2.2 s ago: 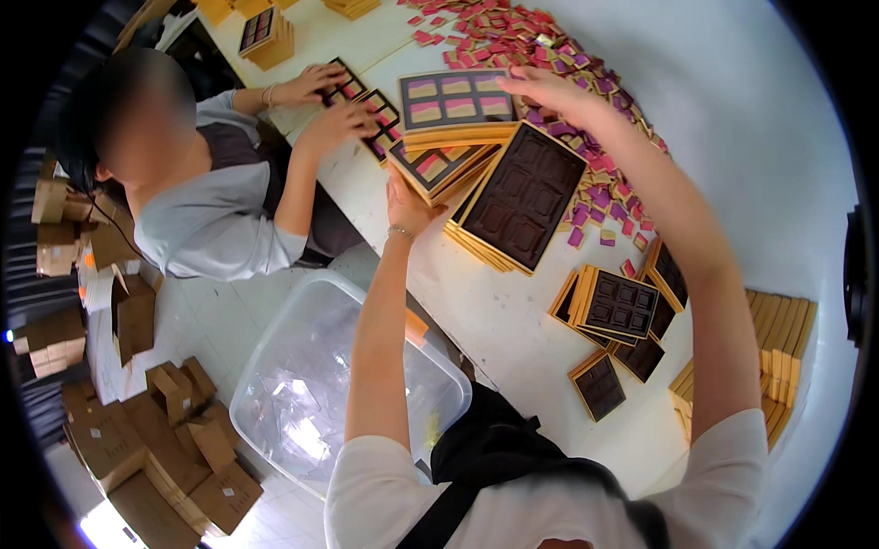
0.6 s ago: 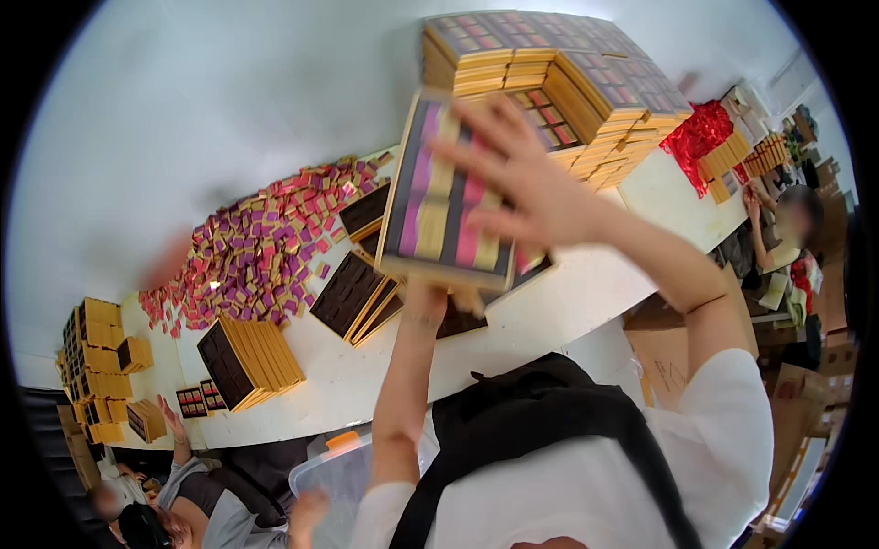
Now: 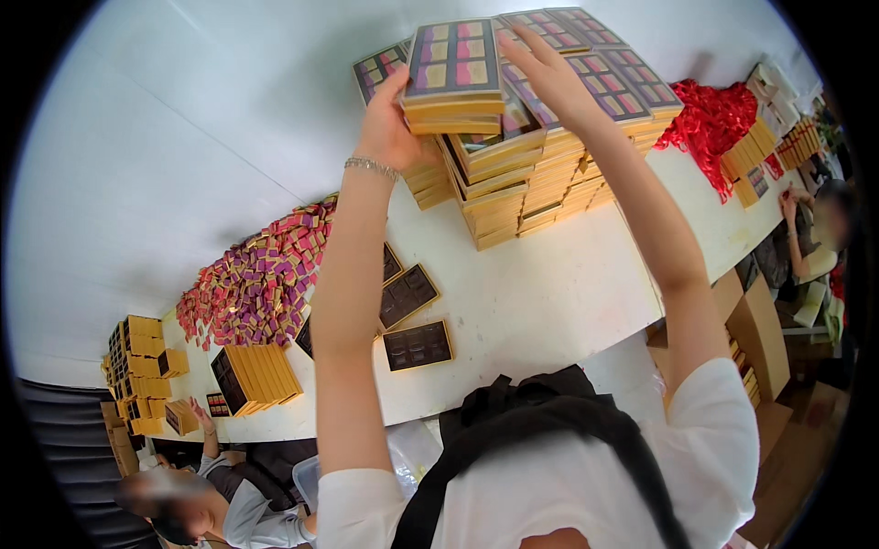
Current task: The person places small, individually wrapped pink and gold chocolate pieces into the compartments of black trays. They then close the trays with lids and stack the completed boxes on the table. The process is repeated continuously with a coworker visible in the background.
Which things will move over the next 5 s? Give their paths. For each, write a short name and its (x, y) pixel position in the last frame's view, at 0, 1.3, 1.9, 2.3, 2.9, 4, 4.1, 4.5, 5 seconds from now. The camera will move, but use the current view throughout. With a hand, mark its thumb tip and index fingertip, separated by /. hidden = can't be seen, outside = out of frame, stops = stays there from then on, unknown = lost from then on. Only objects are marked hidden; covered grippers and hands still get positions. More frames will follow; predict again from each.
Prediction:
stack of filled chocolate boxes: (456, 82) (465, 81) (452, 80) (459, 79) (469, 71) (487, 98) (483, 97) (475, 99) (485, 118)
lidded gold chocolate boxes: hidden hidden hidden hidden hidden (556, 63) (539, 66) (644, 71) (641, 69)
lidded gold chocolate boxes: hidden hidden hidden hidden hidden (564, 107) (539, 98) (550, 84) (540, 83)
left hand: (401, 64)/(439, 72) (424, 53)/(445, 67) (437, 69)/(451, 77) (447, 63)/(459, 71) (464, 51)/(465, 60) (530, 145)/(500, 84) (539, 141)/(510, 78) (554, 133)/(543, 88) (625, 122)/(606, 82)
right hand: (500, 48)/(503, 26) (518, 163)/(545, 112) (499, 106)/(511, 74) (514, 28)/(482, 54) (498, 50)/(496, 47) (596, 61)/(591, 62) (592, 61)/(589, 57) (684, 82)/(682, 77) (677, 79)/(670, 69)

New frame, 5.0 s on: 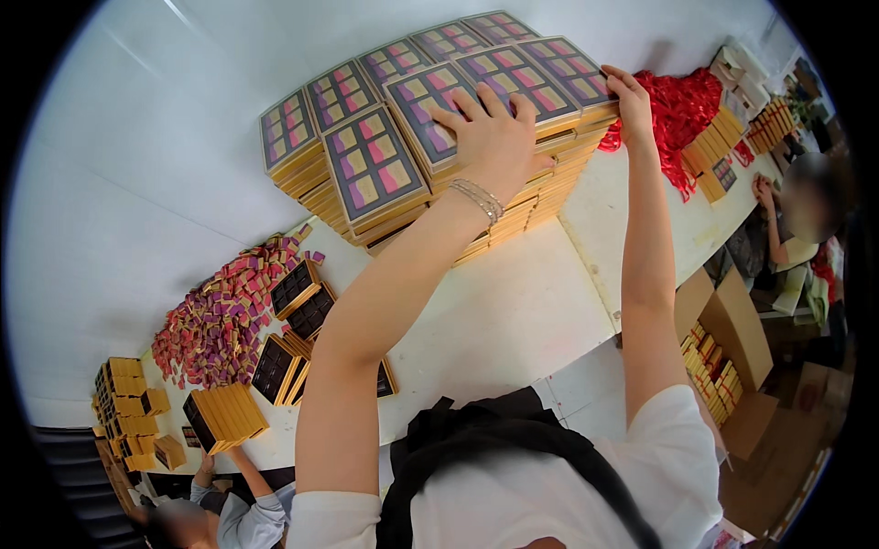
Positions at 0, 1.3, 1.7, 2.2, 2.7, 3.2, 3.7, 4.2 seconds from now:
stack of filled chocolate boxes: (374, 167) (381, 173) (377, 172) (385, 169) (411, 135) hidden hidden hidden
lidded gold chocolate boxes: (569, 71) (597, 74) (582, 77) (591, 71) hidden hidden hidden hidden
black tray with gold rim: (272, 369) (272, 369) (272, 369) (272, 369) (272, 369) (298, 360) (325, 419) (309, 384)
black tray with gold rim: hidden hidden hidden hidden hidden (256, 392) (316, 435) (311, 393)
left hand: (536, 143)/(511, 100) (348, 225)/(366, 218) (337, 219)/(327, 184) (347, 214)/(332, 189) (300, 385)/(258, 369) (257, 422)/(235, 409) (293, 422)/(294, 411) (293, 403)/(281, 396)
right hand: (610, 78)/(602, 67) (615, 133)/(598, 124) (639, 94)/(612, 84) (651, 93)/(626, 87) (576, 148)/(567, 120) (288, 341)/(302, 318) (319, 412)/(333, 389) (307, 301)/(292, 285)

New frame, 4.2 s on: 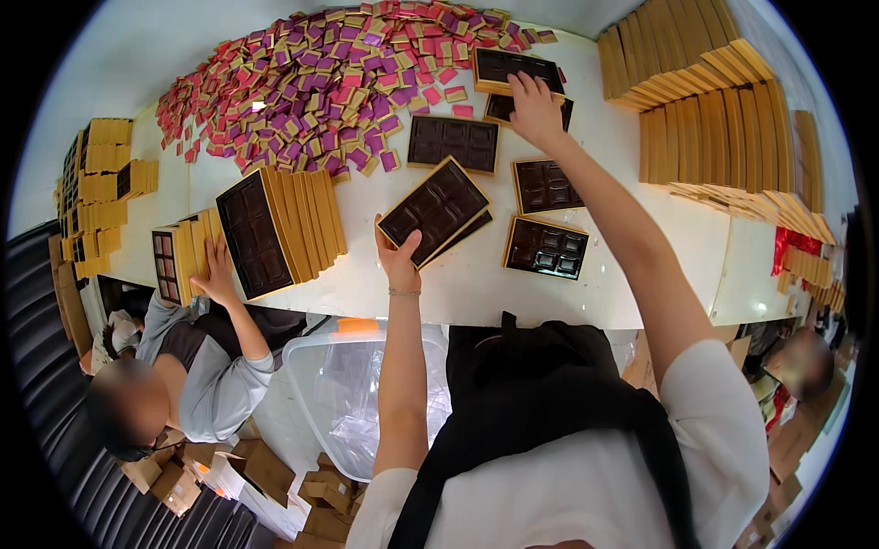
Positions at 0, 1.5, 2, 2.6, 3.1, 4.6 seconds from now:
black tray with gold rim: (518, 71) (613, 132) (598, 143) (587, 114) stops
black tray with gold rim: (529, 113) (529, 113) (521, 108) (504, 97) stops
black tray with gold rim: (549, 185) (549, 185) (549, 185) (558, 186) (578, 161) (578, 161)
black tray with gold rim: (547, 247) (547, 247) (547, 247) (547, 247) (551, 252) (608, 226)
black tray with gold rim: (452, 143) (452, 143) (452, 143) (452, 143) (452, 143) (410, 119)
black tray with gold rim: (434, 210) (441, 208) (457, 217) (439, 217) (442, 210) (490, 264)
black tray with gold rim: (459, 231) (477, 207) (477, 207) (477, 207) (477, 207) (421, 177)
left hand: (420, 234)/(385, 212) (442, 254)/(433, 176) (507, 126)/(543, 93) (458, 253)/(459, 173) (451, 241)/(474, 178) (434, 172)/(418, 137)
right hand: (514, 112)/(510, 82) (605, 165)/(599, 106) (595, 176)/(586, 120) (549, 211)/(542, 170) (540, 277)/(530, 234) (523, 255)/(506, 225)

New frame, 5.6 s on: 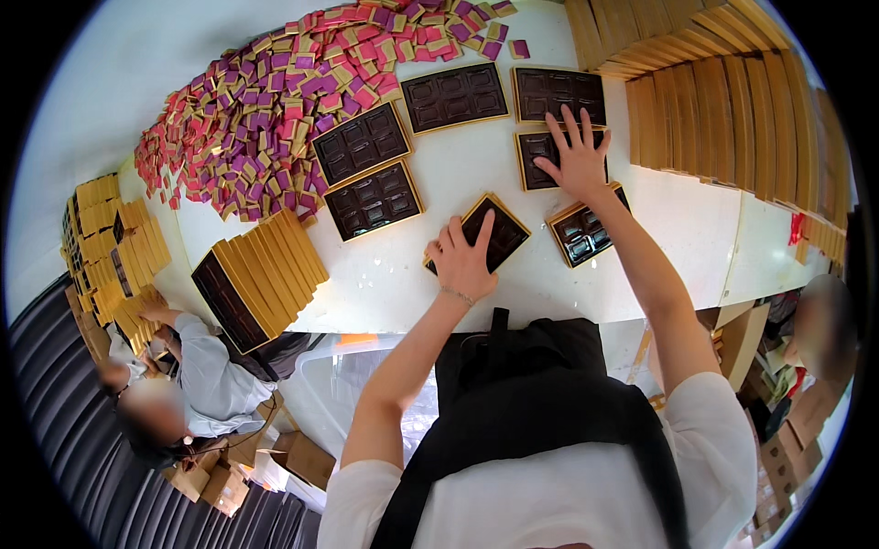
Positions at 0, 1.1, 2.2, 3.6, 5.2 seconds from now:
black tray with gold rim: (481, 236) (466, 146) stops
black tray with gold rim: hidden (475, 241) hidden (480, 207) (480, 207)
stack of empty black trays: (253, 283) (253, 283) (249, 295) (494, 274) (504, 305)
left hand: (486, 267)/(489, 213) (469, 261)/(498, 212) (241, 339)/(252, 304) (470, 285)/(463, 268) (485, 321)/(463, 319)
right hand: (538, 156)/(549, 114) (575, 215)/(584, 171) (220, 290)/(234, 262) (527, 287)/(542, 254) (574, 302)/(579, 273)

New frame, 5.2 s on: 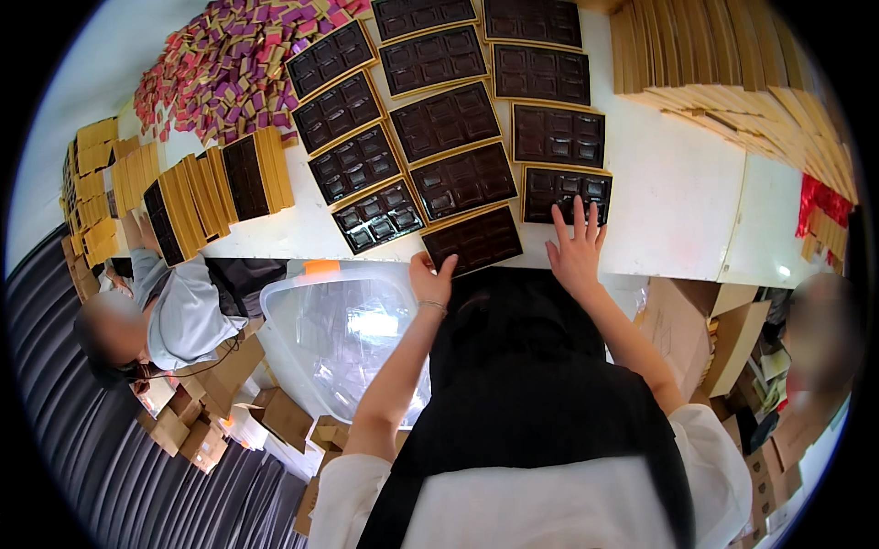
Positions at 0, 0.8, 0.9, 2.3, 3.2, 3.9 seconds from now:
left hand: (452, 258)/(430, 256) (386, 117)/(379, 120) (375, 92)/(371, 91) (385, 5)/outside (396, 18)/(389, 5) outside
right hand: (552, 244)/(557, 209) (512, 67)/(504, 48) (487, 36)/(481, 21) (419, 29)/(421, 3) (466, 11)/outside (456, 9)/outside

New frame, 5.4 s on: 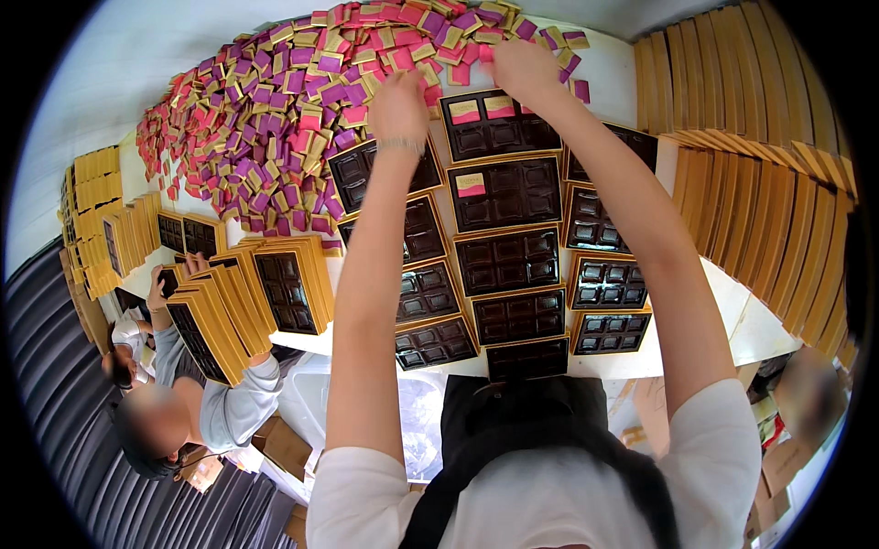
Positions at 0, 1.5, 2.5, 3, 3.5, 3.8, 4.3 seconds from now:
pink and gold wrapped chocolate: (488, 54) (534, 174) stops
pink and gold wrapped chocolate: hidden hidden (449, 54) (621, 135) (631, 151) (620, 127) (599, 101)
pink and gold wrapped chocolate: hidden hidden hidden (426, 83) (414, 84) (514, 80) (548, 118)
left hand: (430, 94)/(426, 78) (527, 227)/(512, 170) (433, 114)/(440, 72) (428, 98)/(427, 81) (412, 89)/(409, 75) (505, 88)/(501, 68) (545, 121)/(543, 104)
right hand: (496, 72)/(505, 65) (524, 220)/(532, 174) (478, 67)/(463, 56) (628, 134)/(629, 123) (635, 162)/(638, 155) (612, 144)/(614, 136) (609, 119)/(613, 108)

